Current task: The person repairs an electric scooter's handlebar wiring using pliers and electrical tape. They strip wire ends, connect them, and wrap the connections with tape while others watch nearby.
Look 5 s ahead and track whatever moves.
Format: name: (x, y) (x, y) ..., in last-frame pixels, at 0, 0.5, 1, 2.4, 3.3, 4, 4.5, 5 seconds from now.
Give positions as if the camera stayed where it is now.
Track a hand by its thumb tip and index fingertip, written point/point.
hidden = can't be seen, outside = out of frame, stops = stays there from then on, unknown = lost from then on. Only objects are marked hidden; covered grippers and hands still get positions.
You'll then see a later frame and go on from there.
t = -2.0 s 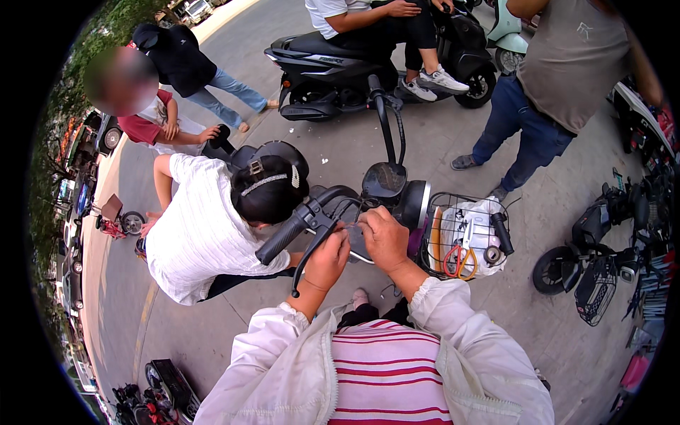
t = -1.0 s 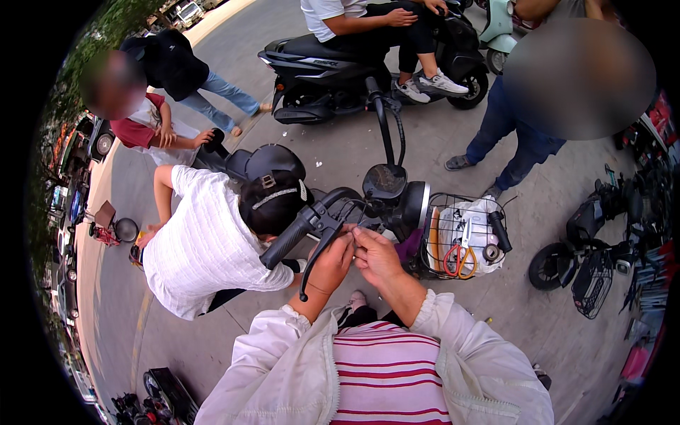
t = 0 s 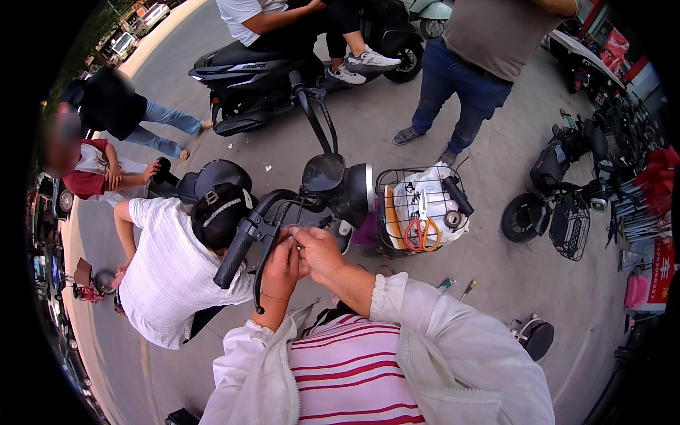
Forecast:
black electrical tape roll: (454, 219) (450, 218) (451, 219) hidden (449, 222) (403, 232) (390, 224) (374, 226)
thin handlebar wires: (291, 229) (288, 232) (284, 241) (293, 229) (283, 239) hidden hidden hidden
left hand: (295, 246)/(292, 238) (296, 248)/(291, 242) (289, 248)/(286, 246) (294, 235)/(300, 238) (285, 246)/(286, 243) (387, 248)/(387, 219) (397, 241)/(391, 222) (384, 246)/(379, 232)
right hand: (295, 226)/(288, 230) (440, 226)/(448, 219) (449, 229)/(455, 219) (303, 234)/(300, 230) (371, 238)/(373, 228) (421, 231)/(412, 229) (411, 226)/(409, 204) (399, 232)/(397, 223)

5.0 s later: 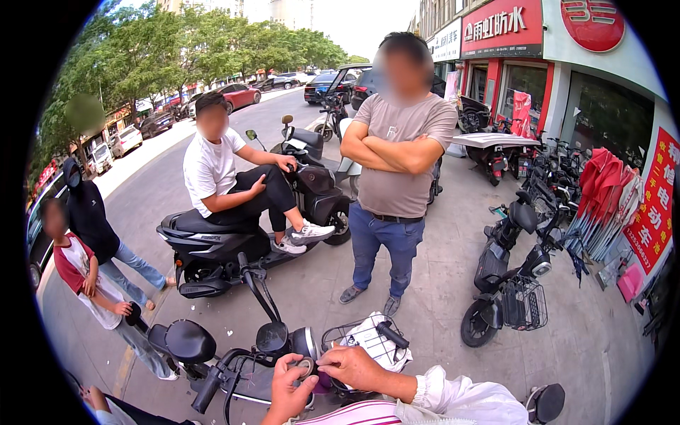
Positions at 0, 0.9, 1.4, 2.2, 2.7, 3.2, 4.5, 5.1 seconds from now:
black electrical tape roll: (305, 368) (307, 379) (307, 375) (305, 377) (306, 376) (307, 377) (331, 402) (326, 392)
left hand: (317, 380)/(311, 372) (318, 385)/(313, 379) (312, 384)/(312, 377) (311, 388)/(310, 380) (309, 387)/(308, 380) (312, 389)/(310, 383) (338, 414)/(328, 376) (335, 407)/(321, 368)
right hand: (324, 369)/(322, 364) (324, 378)/(325, 373) (325, 374)/(322, 367) (323, 378)/(323, 373) (320, 378)/(322, 371) (321, 377)/(322, 372) (336, 354)/(338, 358) (359, 377)/(372, 366)

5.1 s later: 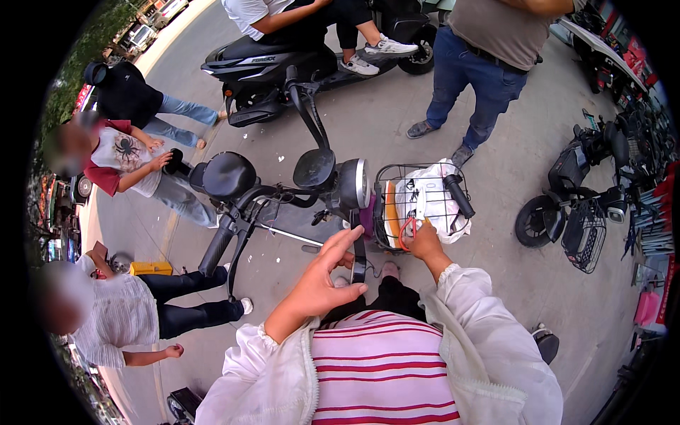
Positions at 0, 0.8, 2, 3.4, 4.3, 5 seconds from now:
black electrical tape roll: (358, 273) (352, 275) (392, 279) (431, 223) stops
red and yellow handled scissors: (416, 221) (412, 267) (443, 221) stops
short strip of black tape: hidden hidden (414, 239) (323, 261) (284, 228) (279, 229)
left hand: (364, 292)/(362, 230) (358, 293)/(354, 223) (390, 293)/(413, 252) (317, 266)/(316, 262) (266, 225)/(273, 226) (270, 227)/(277, 227)
right hand: (406, 237)/(424, 227) (405, 289)/(423, 261) (422, 231)/(419, 235) (328, 268)/(322, 249) (289, 228)/(287, 229) (284, 228)/(278, 227)

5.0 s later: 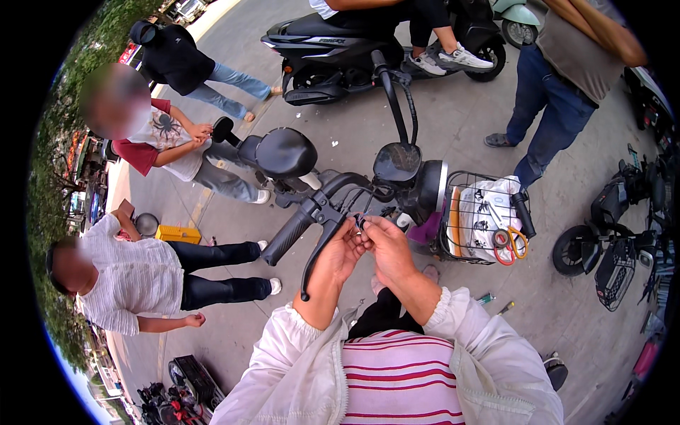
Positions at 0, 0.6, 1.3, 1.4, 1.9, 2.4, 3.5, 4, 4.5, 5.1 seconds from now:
right hand: (366, 223)/(359, 221) (368, 223)/(364, 220) (368, 226)/(364, 226) (367, 225)/(363, 226) (374, 219)/(361, 223) (373, 225)/(366, 220) (370, 223)/(370, 221) (366, 220)/(367, 215) (376, 217)/(378, 208) (384, 214)/(368, 223)

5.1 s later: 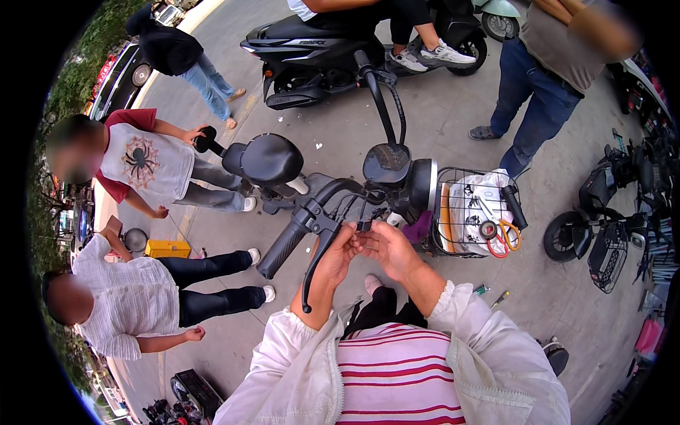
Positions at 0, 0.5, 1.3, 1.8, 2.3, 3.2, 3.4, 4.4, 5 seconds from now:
right hand: (377, 218)/(361, 228) (366, 234)/(363, 235) (372, 220)/(354, 226) (366, 226)/(369, 217) (365, 223)/(369, 219) (357, 226)/(361, 220) (378, 221)/(366, 225) (372, 232)/(369, 234) (368, 231)/(366, 233)

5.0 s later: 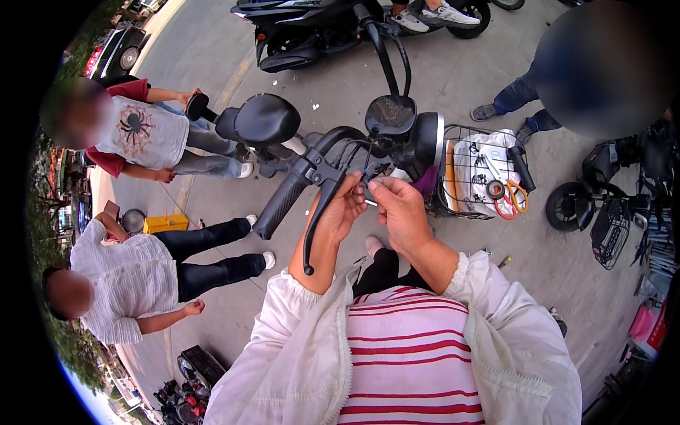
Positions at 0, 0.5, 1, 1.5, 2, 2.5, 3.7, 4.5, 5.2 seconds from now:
right hand: (374, 184)/(372, 186) (371, 189)/(367, 189) (368, 171)/(357, 183) (366, 178)/(366, 175) (362, 182)/(358, 173) (361, 182)/(353, 182) (360, 191)/(367, 181) (362, 197)/(373, 189) (376, 169)/(376, 163)

